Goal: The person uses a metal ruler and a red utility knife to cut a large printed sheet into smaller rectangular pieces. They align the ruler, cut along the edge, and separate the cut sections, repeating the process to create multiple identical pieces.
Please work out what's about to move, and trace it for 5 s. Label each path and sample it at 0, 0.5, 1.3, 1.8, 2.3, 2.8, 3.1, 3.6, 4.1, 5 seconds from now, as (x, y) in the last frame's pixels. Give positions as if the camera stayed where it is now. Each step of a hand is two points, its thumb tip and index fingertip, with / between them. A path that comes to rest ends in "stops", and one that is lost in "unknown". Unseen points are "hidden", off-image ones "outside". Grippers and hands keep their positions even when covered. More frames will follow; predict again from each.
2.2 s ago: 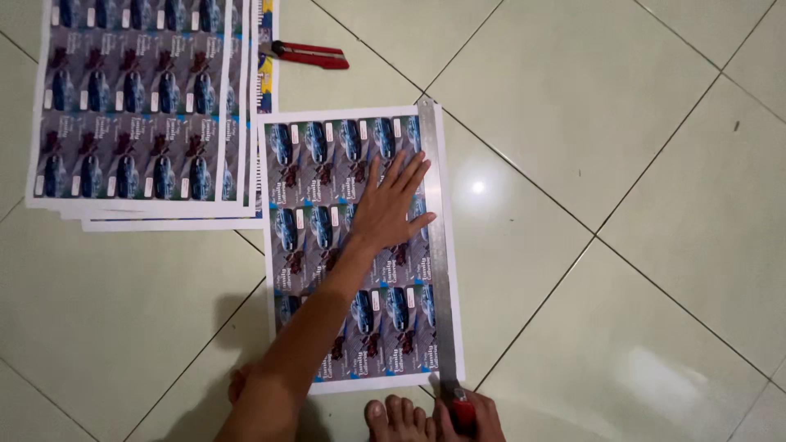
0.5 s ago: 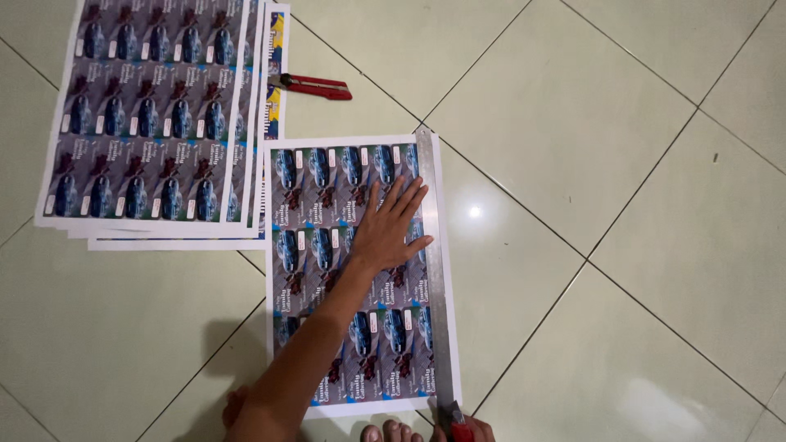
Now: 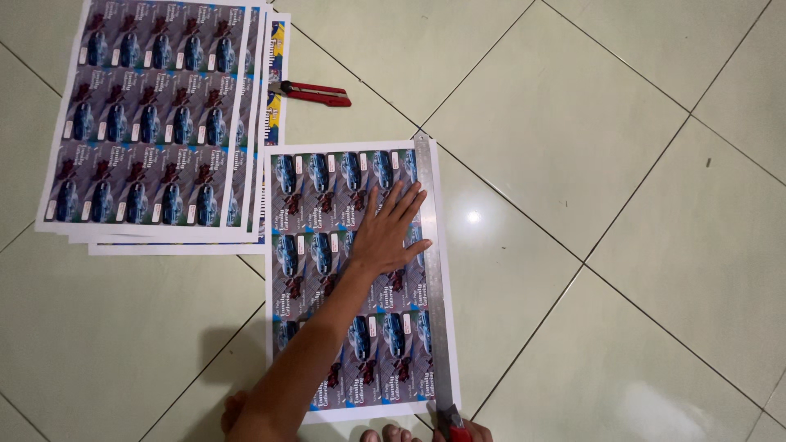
red utility knife: hidden (459, 434) (454, 434) (456, 434) (464, 391) (471, 351) (462, 331) (462, 320) (452, 269) (437, 171)
long metal ruler: (436, 292) (437, 292) (432, 288) (436, 293) (436, 297) (435, 301) (432, 298) (432, 291) (431, 284) (433, 270)
left hand: (433, 247)/(427, 199) (434, 250)/(426, 200) (431, 246)/(422, 197) (433, 247)/(426, 199) (433, 248)/(425, 198) (432, 248)/(423, 198) (432, 247)/(425, 199) (430, 247)/(422, 197) (433, 269)/(423, 192) (424, 210)/(433, 172)

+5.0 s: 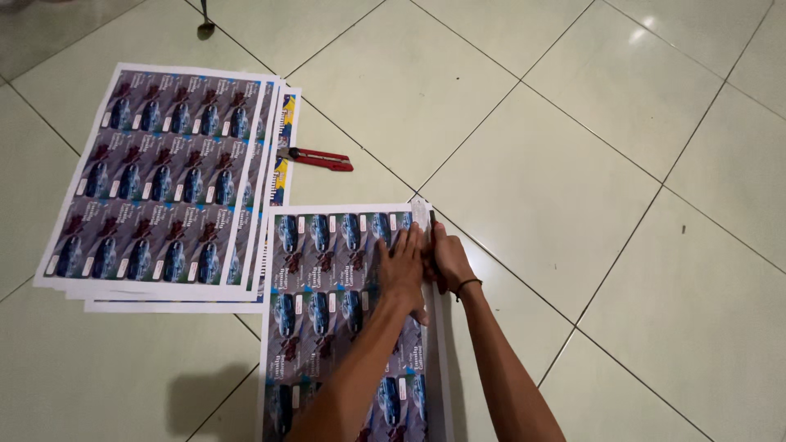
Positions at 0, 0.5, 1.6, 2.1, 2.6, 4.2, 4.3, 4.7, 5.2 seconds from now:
red utility knife: (434, 233) (430, 233) (430, 291) (436, 345) (445, 421) hidden hidden (437, 244) (432, 235)
long metal ruler: (430, 331) (431, 329) (428, 335) (427, 340) (429, 344) (431, 348) (429, 352) (429, 342) (432, 340)
left hand: (421, 272)/(430, 236) (418, 272)/(427, 236) (416, 272)/(424, 235) (427, 331)/(420, 236) (429, 332)/(422, 237) (432, 331)/(423, 235) (438, 331)/(424, 234) (420, 264)/(429, 234) (421, 277)/(431, 238)
right hand: (438, 230)/(425, 261) (438, 228)/(425, 259) (436, 284)/(433, 317) (443, 350)/(439, 387) (451, 428)/outside unknown

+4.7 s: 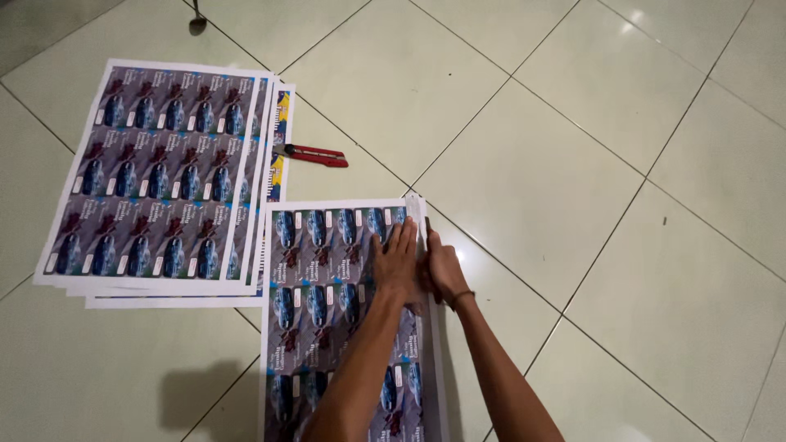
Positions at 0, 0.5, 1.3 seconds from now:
red utility knife: (430, 236) (425, 227) (428, 320)
left hand: (414, 255)/(423, 226) (415, 267)/(424, 230) (418, 315)/(414, 228)
right hand: (434, 238)/(422, 275) (432, 221)/(422, 252) (434, 320)/(434, 356)

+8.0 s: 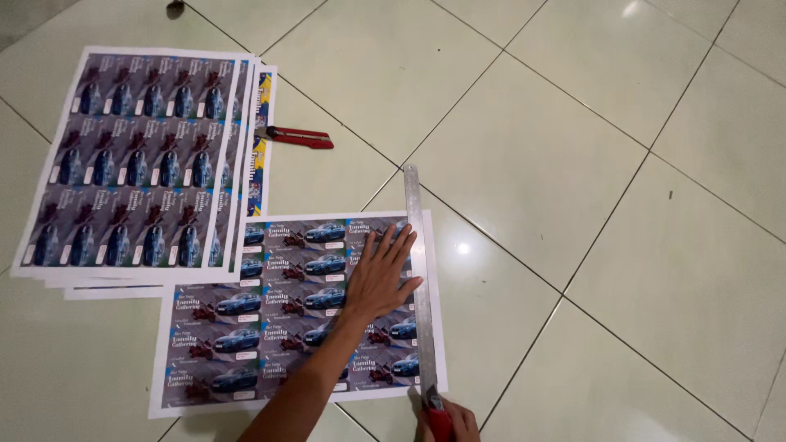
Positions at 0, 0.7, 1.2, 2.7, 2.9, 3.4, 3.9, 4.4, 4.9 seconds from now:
red utility knife: (438, 416) (441, 422) (442, 435) (444, 434) (476, 414) (461, 361) (463, 361) (457, 343) (432, 240)
left hand: (425, 286)/(416, 241) (426, 286)/(418, 241) (425, 285)/(417, 241) (425, 285)/(418, 241) (426, 291)/(417, 241) (426, 324)/(418, 237) (419, 299)/(420, 264) (428, 330)/(421, 241) (419, 280)/(426, 233)
right hand: (416, 425)/(440, 406) (425, 429)/(442, 409) (425, 436)/(440, 419) (425, 434)/(444, 421) (445, 417)/(463, 406) (437, 384)/(463, 381) (439, 387)/(459, 382) (439, 367)/(455, 363) (442, 243)/(428, 278)

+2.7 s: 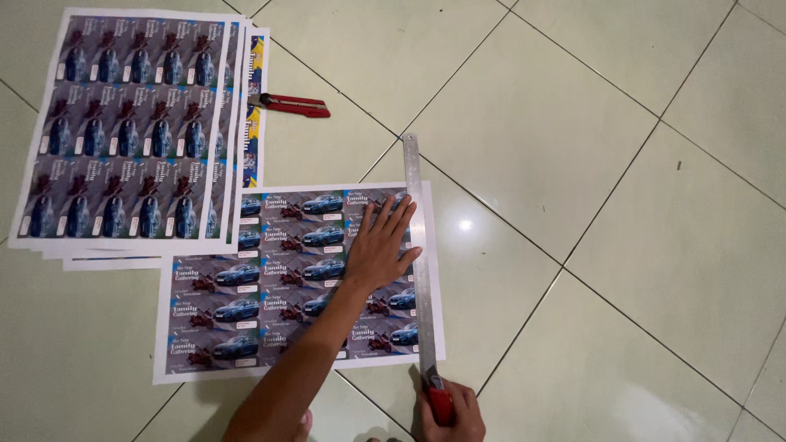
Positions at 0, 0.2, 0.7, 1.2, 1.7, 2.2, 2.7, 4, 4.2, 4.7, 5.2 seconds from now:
red utility knife: (440, 398) (472, 379) (458, 329) (460, 329) (454, 312) (430, 209) (426, 208) (428, 273) (430, 271) (433, 318) (435, 320)
left hand: (422, 254)/(415, 210) (424, 260)/(414, 210) (423, 293)/(416, 206) (417, 268)/(418, 234) (425, 299)/(418, 210) (415, 249)/(423, 201) (422, 270)/(421, 204) (420, 293)/(420, 247) (411, 303)/(421, 245) (428, 323)/(420, 246) (425, 333)/(421, 263)
right hand: (421, 398)/(440, 386) (441, 382)/(459, 371) (434, 351)/(459, 348) (435, 354)/(456, 349) (436, 334)/(451, 331) (439, 212)/(426, 247) (432, 207)/(419, 242) (434, 271)/(432, 311) (435, 271)/(431, 313) (440, 322)/(438, 364) (441, 322)/(442, 362)

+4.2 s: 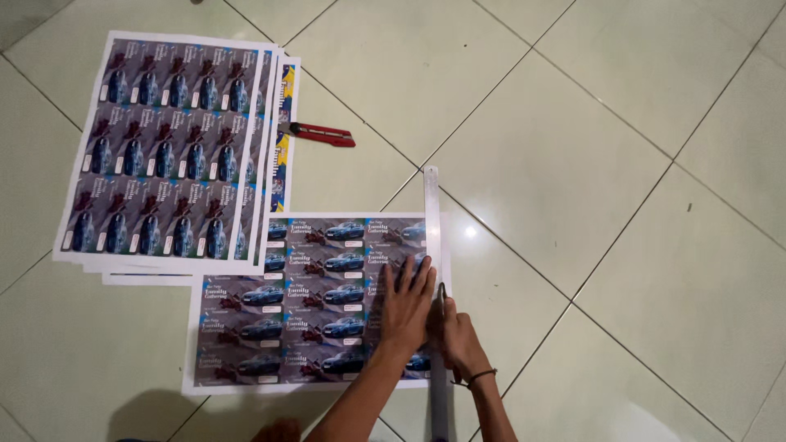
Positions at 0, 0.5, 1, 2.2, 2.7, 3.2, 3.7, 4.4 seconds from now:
red utility knife: (443, 303) (444, 346) (445, 349) (466, 403) (470, 374) (458, 309) (446, 237) (440, 294)
left hand: (423, 329)/(435, 276) (438, 349)/(434, 276) (435, 358)/(434, 293) (438, 378)/(435, 291) (440, 372)/(437, 285) (436, 333)/(435, 248) (430, 288)/(438, 247) (428, 318)/(432, 243)
right hand: (449, 304)/(444, 344) (451, 352)/(447, 391) (452, 351)/(451, 389) (447, 415)/(456, 419) (442, 388)/(456, 404) unknown

